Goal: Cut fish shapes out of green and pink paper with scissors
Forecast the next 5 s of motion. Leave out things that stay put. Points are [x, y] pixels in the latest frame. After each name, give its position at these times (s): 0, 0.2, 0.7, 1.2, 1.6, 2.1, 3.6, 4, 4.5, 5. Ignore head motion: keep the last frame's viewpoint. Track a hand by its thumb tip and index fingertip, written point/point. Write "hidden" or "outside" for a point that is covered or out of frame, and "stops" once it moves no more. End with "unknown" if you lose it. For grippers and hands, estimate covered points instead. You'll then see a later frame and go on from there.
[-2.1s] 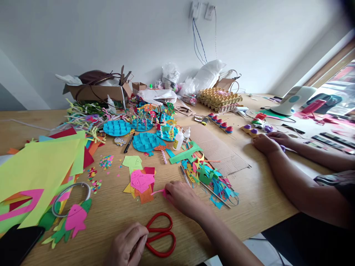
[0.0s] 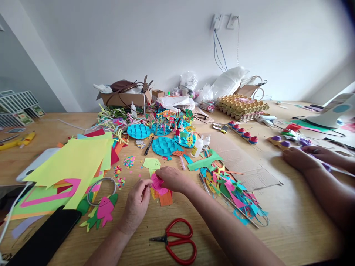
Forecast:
red-handled scissors: [177, 239] [177, 239] [177, 239] [168, 237] [207, 217] [198, 195] [185, 228] stops
pink paper with fish outline: [159, 183] [160, 183] [157, 193] [155, 190] [162, 191] [175, 195] [159, 200] [160, 200] stops
left hand: [148, 188]/[153, 185] [148, 187]/[151, 182] [155, 187]/[154, 193] [151, 183]/[148, 193] [159, 181]/[157, 186] [174, 184]/[171, 190] [164, 189]/[162, 195] [166, 189]/[163, 197] [166, 191]/[164, 198] [165, 191]/[163, 200]
right hand: [162, 182]/[159, 181] [164, 181]/[160, 176] [160, 194]/[162, 188] [182, 238]/[175, 235] [201, 225]/[200, 221] [184, 202]/[189, 196] [170, 218]/[178, 239] [171, 219]/[181, 241] [174, 220]/[181, 242] [175, 221]/[179, 243]

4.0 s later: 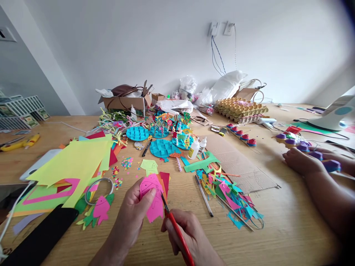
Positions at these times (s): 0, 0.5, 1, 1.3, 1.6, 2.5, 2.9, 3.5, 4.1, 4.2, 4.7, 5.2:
red-handled scissors: [175, 228] [175, 226] [176, 228] [176, 228] [177, 229] [180, 232] [187, 239] [191, 241] stops
pink paper with fish outline: [153, 199] [154, 200] [154, 201] [155, 204] [155, 204] [157, 207] [168, 209] [175, 210] [176, 209] stops
left hand: [157, 188]/[155, 195] [158, 189]/[156, 196] [157, 190]/[155, 198] [159, 192]/[156, 200] [159, 193]/[155, 202] [161, 191]/[158, 200] [169, 194]/[165, 202] [171, 197]/[170, 209] [172, 197]/[168, 210] [171, 197]/[167, 210] [172, 196]/[166, 210] [174, 197]/[169, 210]
right hand: [162, 217]/[171, 239] [165, 217]/[172, 240] [166, 219]/[170, 241] [165, 220]/[174, 241] [166, 221]/[176, 241] [168, 221]/[180, 241] [174, 218]/[164, 239] [174, 217]/[161, 234] [176, 219]/[165, 237] [176, 219]/[165, 239] [176, 219]/[167, 240] [177, 219]/[171, 238]

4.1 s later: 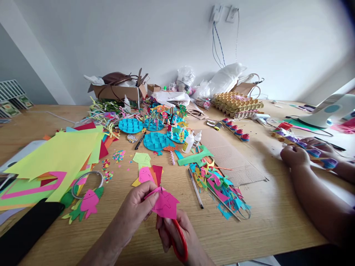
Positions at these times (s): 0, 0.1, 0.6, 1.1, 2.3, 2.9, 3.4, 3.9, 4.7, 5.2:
red-handled scissors: [178, 235] [178, 235] [178, 235] [179, 236] [194, 198] [184, 193] [183, 199] [184, 201] [182, 234] [185, 237]
pink paper with fish outline: [166, 203] [166, 203] [166, 204] [168, 205] [171, 201] [159, 211] [158, 204] [162, 208] [164, 203] [169, 204]
left hand: [162, 191]/[157, 204] [161, 191]/[156, 204] [162, 190]/[156, 204] [164, 191]/[159, 204] [169, 190]/[168, 194] [165, 198]/[156, 207] [164, 190]/[161, 199] [165, 196]/[160, 200] [161, 185]/[159, 197] [166, 187]/[163, 198]
right hand: [165, 213]/[154, 230] [165, 213]/[154, 231] [165, 213]/[155, 233] [166, 212]/[160, 231] [175, 201]/[181, 198] [168, 198]/[174, 195] [169, 197]/[173, 198] [169, 202]/[174, 202] [168, 211]/[165, 233] [172, 215]/[165, 233]

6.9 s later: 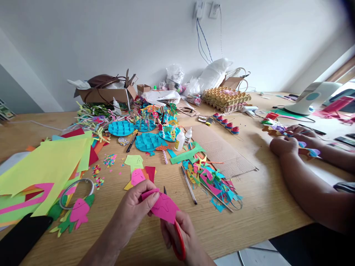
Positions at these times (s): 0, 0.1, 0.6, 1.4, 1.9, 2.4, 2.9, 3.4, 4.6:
red-handled scissors: [177, 233] [183, 219] [174, 195] [166, 224] [165, 223] [166, 222] [167, 222] [167, 222] [167, 226]
pink paper with fish outline: [163, 206] [161, 206] [158, 218] [140, 193] [145, 194] [147, 194] [148, 194] [148, 195] [144, 198]
left hand: [160, 192]/[156, 203] [160, 194]/[155, 201] [161, 204]/[160, 198] [149, 184]/[150, 185] [152, 184]/[152, 188] [153, 185]/[153, 191] [153, 186]/[153, 191] [154, 185]/[153, 190] [153, 188]/[154, 189]
right hand: [168, 212]/[166, 235] [174, 206]/[173, 224] [160, 202]/[166, 199] [155, 211]/[161, 232] [154, 210]/[158, 229] [157, 208]/[158, 228] [157, 208]/[159, 227] [157, 209]/[159, 228] [157, 213]/[161, 234]

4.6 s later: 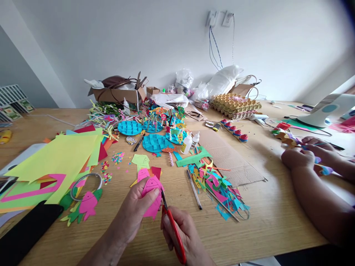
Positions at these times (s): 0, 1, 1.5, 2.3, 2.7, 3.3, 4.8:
pink paper with fish outline: [153, 197] [149, 201] [150, 201] [153, 202] [153, 201] [154, 204] [152, 209]
left hand: [162, 188]/[162, 189] [159, 192]/[160, 198] [159, 192]/[159, 198] [163, 193]/[158, 200] stops
right hand: [164, 212]/[166, 234] [164, 218]/[176, 238] [164, 219]/[175, 239] [165, 217]/[169, 239] [163, 217]/[170, 239] [163, 216]/[169, 238] [159, 219]/[172, 237]

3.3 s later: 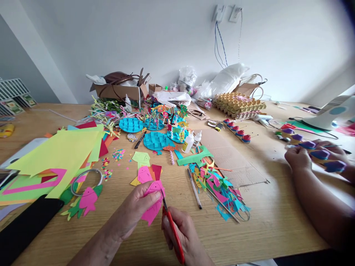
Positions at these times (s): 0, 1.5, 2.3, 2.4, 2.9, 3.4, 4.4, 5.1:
red-handled scissors: [173, 227] [171, 226] [169, 230] [168, 230] [163, 233] [160, 235] [181, 209] [173, 192]
pink paper with fish outline: [154, 202] [152, 207] [149, 211] [148, 212] [141, 216] [136, 218] [154, 230] [138, 198]
left hand: [163, 192]/[159, 200] [162, 192]/[159, 200] [159, 196]/[153, 207] [158, 196]/[151, 208] [152, 198]/[144, 209] [151, 203]/[140, 212] [171, 221]/[161, 230] [155, 194]/[150, 205]
right hand: [162, 214]/[168, 235] [158, 217]/[171, 235] [157, 220]/[170, 237] [156, 220]/[168, 238] [152, 220]/[164, 236] [151, 222]/[162, 240] [165, 216]/[172, 214] [157, 192]/[163, 191]

